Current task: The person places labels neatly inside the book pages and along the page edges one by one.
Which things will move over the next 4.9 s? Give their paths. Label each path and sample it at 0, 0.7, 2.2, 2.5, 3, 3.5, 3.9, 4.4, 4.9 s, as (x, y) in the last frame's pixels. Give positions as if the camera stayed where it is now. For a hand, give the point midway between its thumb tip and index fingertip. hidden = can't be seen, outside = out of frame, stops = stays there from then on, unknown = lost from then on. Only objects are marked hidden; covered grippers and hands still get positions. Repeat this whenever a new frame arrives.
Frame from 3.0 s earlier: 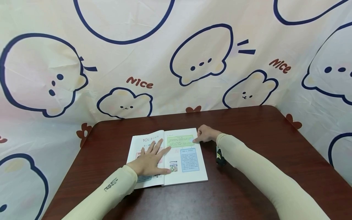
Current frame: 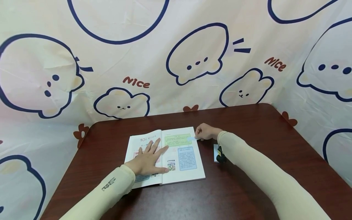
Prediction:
right hand: (193, 138) (194, 135) (204, 134) (205, 134) (208, 136) (212, 143) (213, 147) (211, 152) (211, 152)

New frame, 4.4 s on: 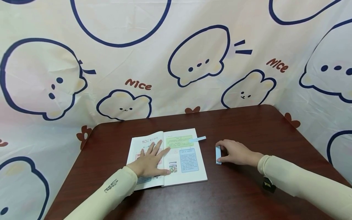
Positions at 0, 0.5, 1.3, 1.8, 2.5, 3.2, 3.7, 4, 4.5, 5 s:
right hand: (213, 154) (213, 154) (213, 151) (215, 150) (213, 149) (213, 148) (213, 148) stops

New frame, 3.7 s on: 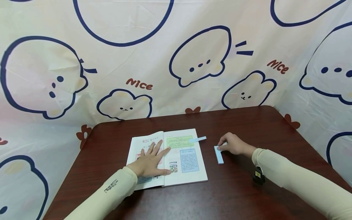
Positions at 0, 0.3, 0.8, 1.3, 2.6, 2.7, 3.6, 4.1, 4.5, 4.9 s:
light blue sticky label pad: (219, 155) (218, 155) (220, 156) (220, 156) (221, 157) (221, 157) (211, 155) stops

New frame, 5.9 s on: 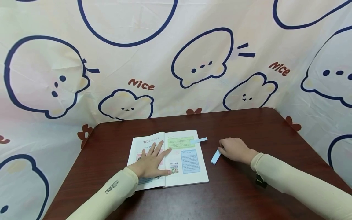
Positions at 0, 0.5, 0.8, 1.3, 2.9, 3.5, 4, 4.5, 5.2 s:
light blue sticky label pad: (216, 156) (216, 158) (219, 156) (222, 155) stops
right hand: (218, 149) (218, 152) (216, 150) (215, 147) (217, 142) stops

